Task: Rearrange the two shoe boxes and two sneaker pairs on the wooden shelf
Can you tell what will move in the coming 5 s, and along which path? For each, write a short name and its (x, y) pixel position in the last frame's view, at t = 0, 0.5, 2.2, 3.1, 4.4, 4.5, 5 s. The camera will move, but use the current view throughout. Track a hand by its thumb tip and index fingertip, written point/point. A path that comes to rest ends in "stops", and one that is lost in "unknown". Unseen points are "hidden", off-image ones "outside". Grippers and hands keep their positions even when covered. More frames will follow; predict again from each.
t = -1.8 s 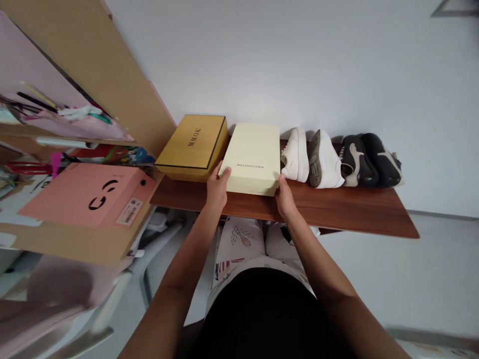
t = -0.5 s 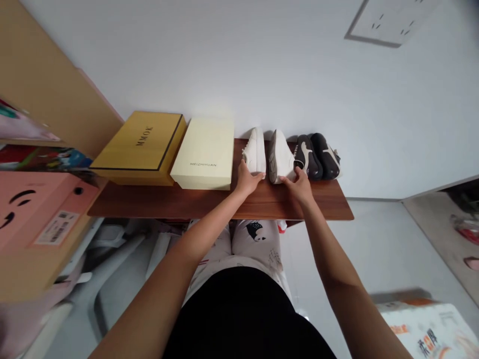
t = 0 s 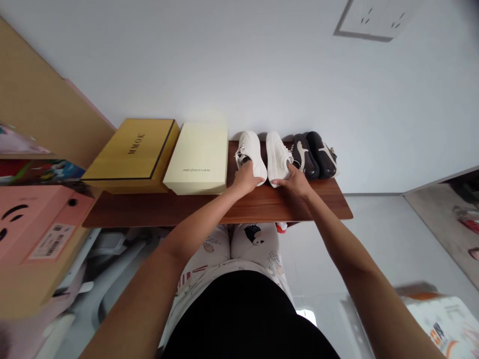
mustard yellow shoe box: (133, 155) (133, 155) (133, 155) (133, 155) (136, 156) (136, 155) (103, 128)
left hand: (261, 181)/(254, 169) (255, 177)/(255, 166) (312, 179)/(302, 170) (305, 182)/(306, 173) (121, 180)/(124, 188) (121, 175)/(124, 183) (138, 174)/(121, 170)
right hand: (271, 180)/(281, 174) (270, 182)/(272, 170) (318, 176)/(328, 174) (319, 180)/(319, 170) (208, 183)/(209, 189) (206, 176)/(206, 181) (185, 179)/(196, 172)

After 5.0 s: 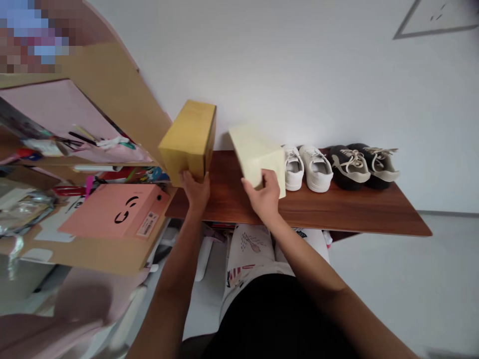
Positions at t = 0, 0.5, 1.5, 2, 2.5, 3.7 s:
mustard yellow shoe box: (189, 142) (207, 163) stops
white sneaker: (316, 168) (316, 168) (316, 168) (323, 162) (327, 167) (327, 167)
black sneaker with beige laces: (377, 166) (377, 166) (377, 166) (377, 166) (377, 166) (387, 159)
left hand: (207, 175)/(197, 172) (212, 197)/(212, 197) (228, 182)/(227, 181) (301, 161)/(298, 166) (309, 190)/(297, 177) (347, 209)/(343, 198)
right hand: (247, 179)/(254, 174) (245, 195)/(241, 195) (308, 195)/(312, 188) (327, 166)/(329, 173) (356, 187)/(360, 183) (400, 181)/(412, 182)

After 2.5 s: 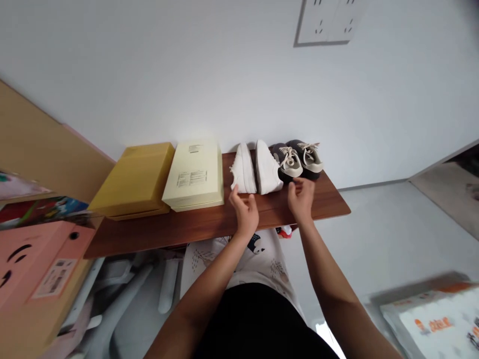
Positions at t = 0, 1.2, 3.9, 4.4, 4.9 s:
mustard yellow shoe box: (135, 181) (135, 181) (115, 185) (129, 178) (121, 184)
left hand: (250, 193)/(238, 183) (285, 206)/(282, 196) (73, 192)/(88, 191) (111, 211)/(122, 209) (83, 205)/(93, 201)
right hand: (292, 183)/(295, 178) (324, 171)/(334, 170) unknown

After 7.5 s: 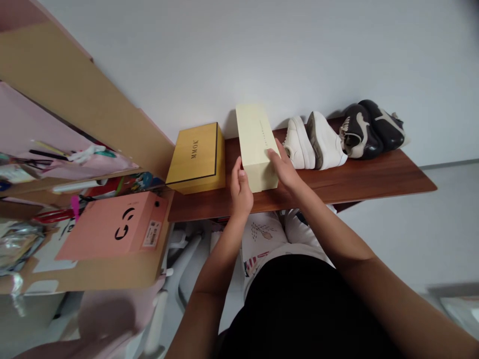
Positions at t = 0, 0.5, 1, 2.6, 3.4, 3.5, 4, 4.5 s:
cream shoe box: (257, 147) (264, 145) (254, 157) (244, 150) stops
white sneaker: (299, 144) (299, 144) (299, 144) (296, 144) (294, 142) (293, 143) (288, 142) (286, 142)
white sneaker: (326, 142) (326, 142) (326, 142) (325, 140) (326, 140) (325, 140) (315, 139) (311, 141)
left hand: (242, 170)/(241, 159) (246, 174)/(249, 176) (234, 176)/(232, 172) (307, 168)/(288, 154) (309, 167)/(303, 154) (307, 168)/(303, 154) (301, 166)/(300, 150) (297, 167)/(297, 152)
right hand: (269, 151)/(268, 136) (286, 147)/(286, 133) (286, 163)/(271, 164) (328, 165)/(337, 154) (326, 163)/(328, 151) (324, 163)/(325, 150) (319, 160)/(316, 149) (315, 160)/(312, 151)

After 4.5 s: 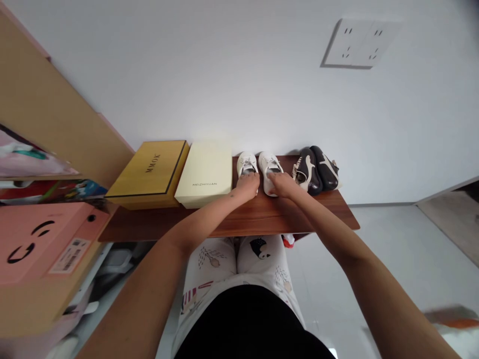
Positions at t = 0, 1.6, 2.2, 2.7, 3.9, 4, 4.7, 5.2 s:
black sneaker with beige laces: (307, 172) (301, 169) (294, 166) (296, 168) (294, 173) stops
black sneaker with beige laces: (326, 169) hidden (316, 166) (316, 167) (316, 173) stops
left hand: (254, 195)/(256, 181) (315, 191)/(311, 184) (306, 192)/(306, 185) (306, 189)/(310, 182) (133, 189)/(134, 197) (133, 190)/(133, 195) (155, 216)/(154, 215) (165, 211)/(162, 212)

